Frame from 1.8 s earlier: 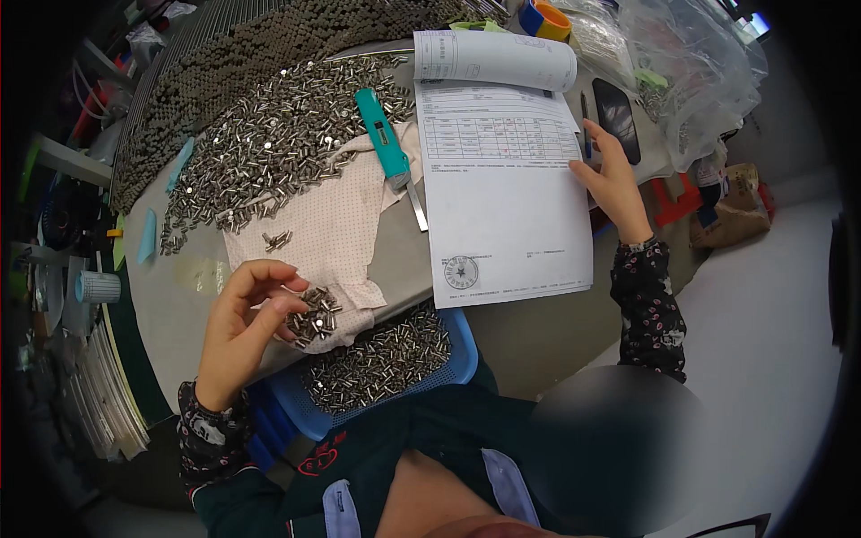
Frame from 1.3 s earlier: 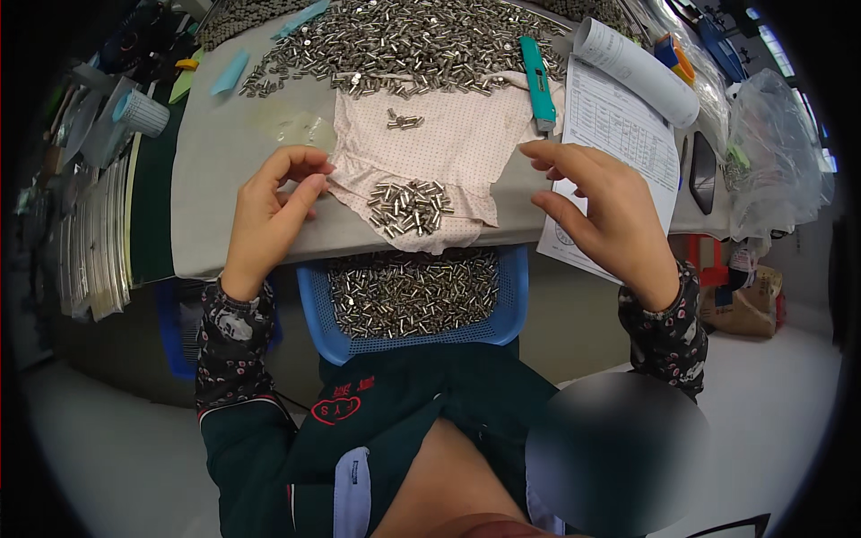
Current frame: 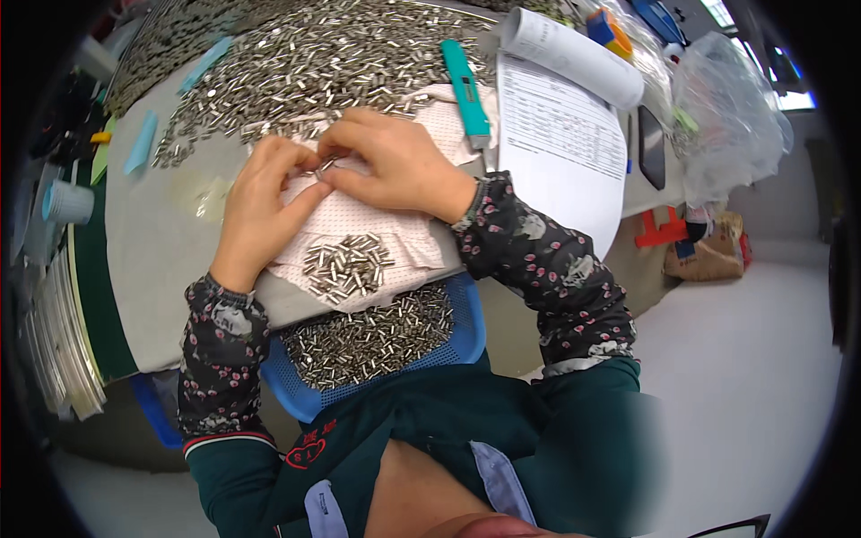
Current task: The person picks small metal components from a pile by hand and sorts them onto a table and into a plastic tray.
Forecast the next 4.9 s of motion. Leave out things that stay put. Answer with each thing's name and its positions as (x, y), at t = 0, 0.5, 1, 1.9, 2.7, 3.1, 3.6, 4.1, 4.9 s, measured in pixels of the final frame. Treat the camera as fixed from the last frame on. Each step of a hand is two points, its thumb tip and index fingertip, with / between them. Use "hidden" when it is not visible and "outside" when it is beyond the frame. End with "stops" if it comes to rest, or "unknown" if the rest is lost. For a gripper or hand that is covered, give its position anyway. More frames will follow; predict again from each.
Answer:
small bunch of metal pins: (321, 168) (346, 147) (347, 149) (349, 148) (349, 147) (349, 145) (350, 148) (354, 148) hidden
left hand: (320, 184)/(316, 163) (339, 155)/(339, 139) (314, 160)/(314, 141) (315, 167)/(314, 143) (316, 154)/(320, 133) (328, 149)/(326, 138) (330, 157)/(323, 145) (335, 157)/(328, 142) (333, 137)/(330, 107)
right hand: (334, 170)/(331, 154) (371, 144)/(366, 133) (352, 147)/(346, 134) (363, 141)/(354, 129) (367, 133)/(366, 133) (349, 142)/(365, 134) (349, 151)/(361, 139) (353, 153)/(358, 140) (356, 128)/(358, 114)

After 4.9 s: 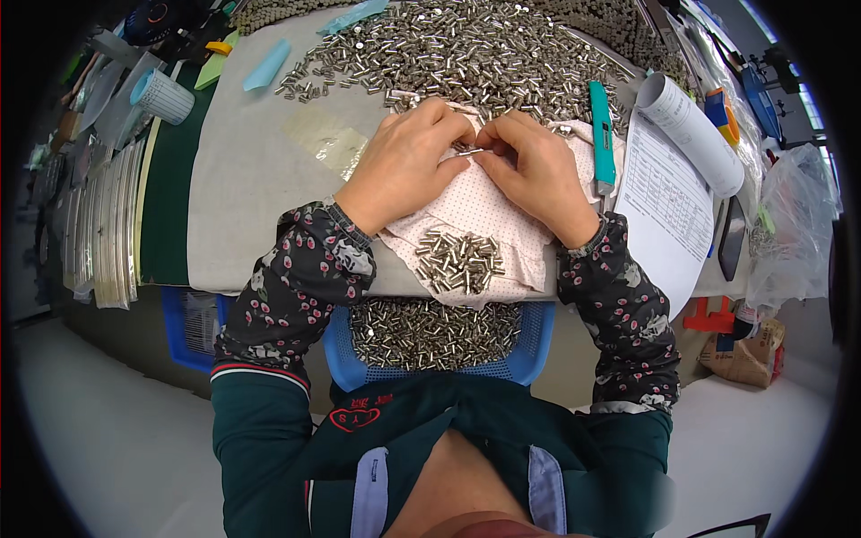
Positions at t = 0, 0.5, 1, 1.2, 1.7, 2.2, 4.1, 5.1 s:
small bunch of metal pins: (468, 149) (460, 152) (477, 146) (485, 149) (510, 148) (509, 156) (511, 161) hidden
left hand: (458, 158)/(462, 130) (459, 166)/(451, 144) (465, 159)/(468, 136) (475, 162)/(477, 142) (493, 158)/(486, 140) (502, 166)/(495, 148) (504, 170)/(503, 145) (498, 149)/(500, 122)
right hand: (480, 157)/(485, 144) (472, 160)/(484, 152) (489, 158)/(491, 136) (504, 158)/(505, 144) (533, 155)/(525, 139) (526, 163)/(521, 147) (518, 168)/(521, 142) (519, 160)/(522, 143)

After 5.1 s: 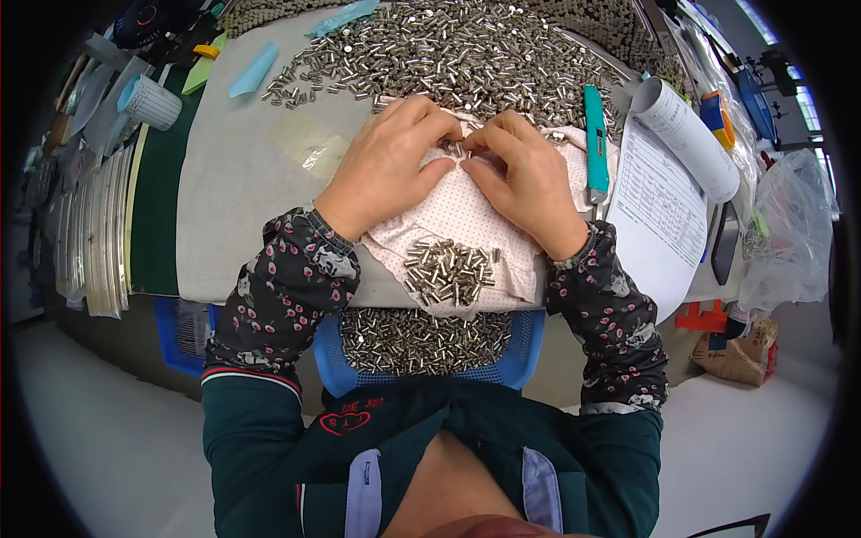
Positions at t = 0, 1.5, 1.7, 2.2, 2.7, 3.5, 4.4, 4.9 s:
small bunch of metal pins: (455, 148) (451, 161) (452, 160) (456, 162) (459, 165) (458, 161) (461, 164) (459, 171)
left hand: (446, 155)/(448, 128) (442, 166)/(443, 149) (449, 171)/(444, 151) (438, 168)/(440, 147) (444, 172)/(447, 157) (445, 174)/(443, 152) (446, 167)/(443, 156) (448, 181)/(443, 163)
right hand: (470, 165)/(473, 147) (481, 168)/(488, 157) (479, 165)/(486, 155) (476, 174)/(488, 165) (489, 167)/(490, 159) (478, 172)/(472, 154) (475, 163)/(474, 153) (472, 177)/(468, 162)

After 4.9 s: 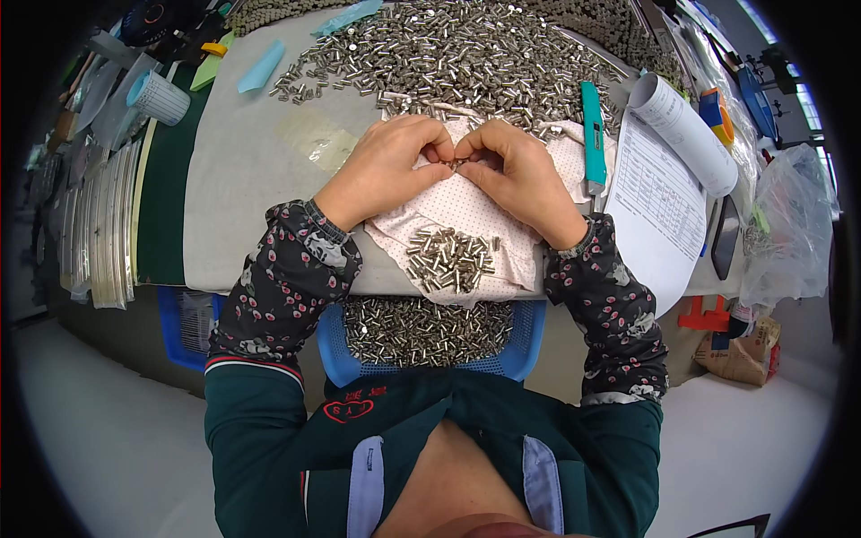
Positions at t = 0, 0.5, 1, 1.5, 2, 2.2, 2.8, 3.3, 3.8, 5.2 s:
left hand: (443, 172)/(438, 155) (446, 174)/(444, 148) (444, 167)/(442, 141) (435, 149)/(440, 126) (449, 170)/(446, 149) (446, 168)/(444, 150) (451, 162)/(445, 149) (440, 168)/(434, 147) (430, 160)/(434, 137) (421, 147)/(412, 141)
right hand: (466, 168)/(462, 154) (461, 173)/(465, 149) (490, 153)/(496, 139) (468, 157)/(470, 136) (475, 166)/(473, 152) (476, 165)/(476, 151) (477, 161)/(475, 146) (479, 162)/(477, 148) (461, 164)/(456, 147) (478, 149)/(465, 140)

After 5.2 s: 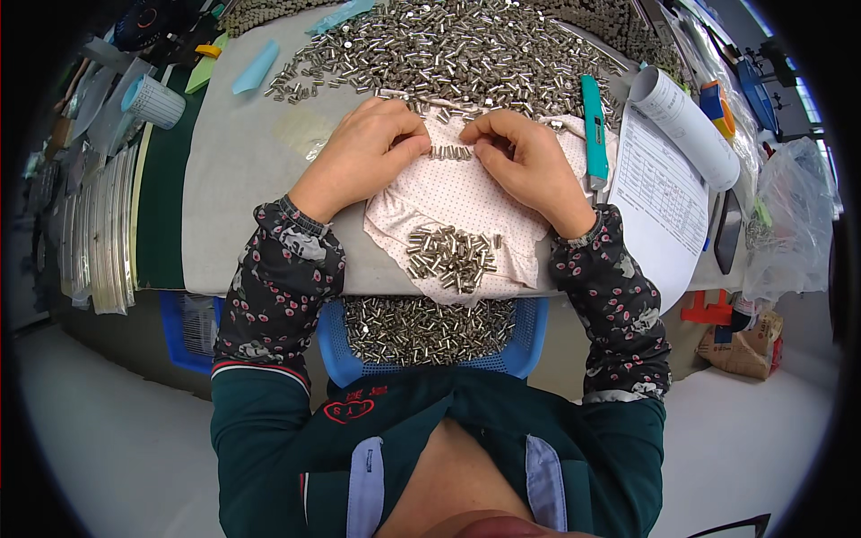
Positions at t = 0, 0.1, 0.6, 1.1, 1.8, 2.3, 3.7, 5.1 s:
teal utility knife: (595, 130) (595, 130) (595, 130) (595, 130) (596, 130) (611, 130) (487, 201) (598, 119)
left hand: (423, 144)/(413, 138) (424, 144)/(417, 138) (431, 157)/(429, 144) (445, 166)/(441, 153) (449, 175)/(453, 167) (440, 165)/(438, 154) (437, 159)/(426, 154) (422, 143)/(428, 122)
right hand: (481, 144)/(468, 136) (481, 145)/(468, 136) (458, 159)/(457, 148) (460, 162)/(460, 152) (588, 134)/(610, 108) (605, 144)/(627, 112) (503, 241)/(495, 175) (596, 138)/(603, 100)

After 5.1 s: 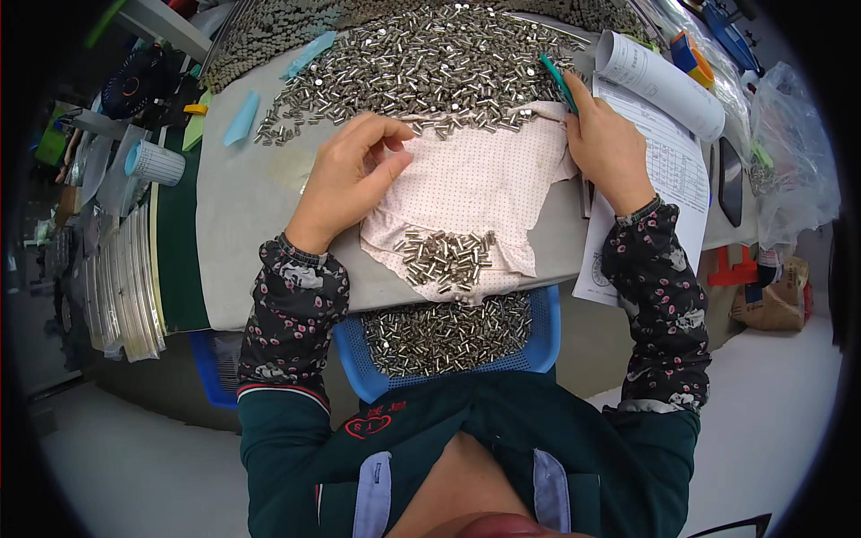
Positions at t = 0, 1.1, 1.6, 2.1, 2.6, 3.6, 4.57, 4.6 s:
small bunch of metal pins: hidden (437, 157) (429, 173) (432, 170) (435, 176) (438, 173) (450, 173) (450, 173)
left hand: (403, 159)/(405, 138) (420, 180)/(420, 149) (423, 182)/(418, 167) (430, 176)/(423, 165) (422, 176)/(423, 165) (427, 179)/(418, 171) (447, 186)/(428, 176) (449, 186)/(428, 177)
right hand: (571, 118)/(569, 78) (479, 161)/(473, 147) (453, 175)/(446, 164) (456, 175)/(451, 163) (458, 175)/(451, 164) (459, 168)/(455, 163) (473, 174)/(462, 163) (473, 175)/(462, 162)

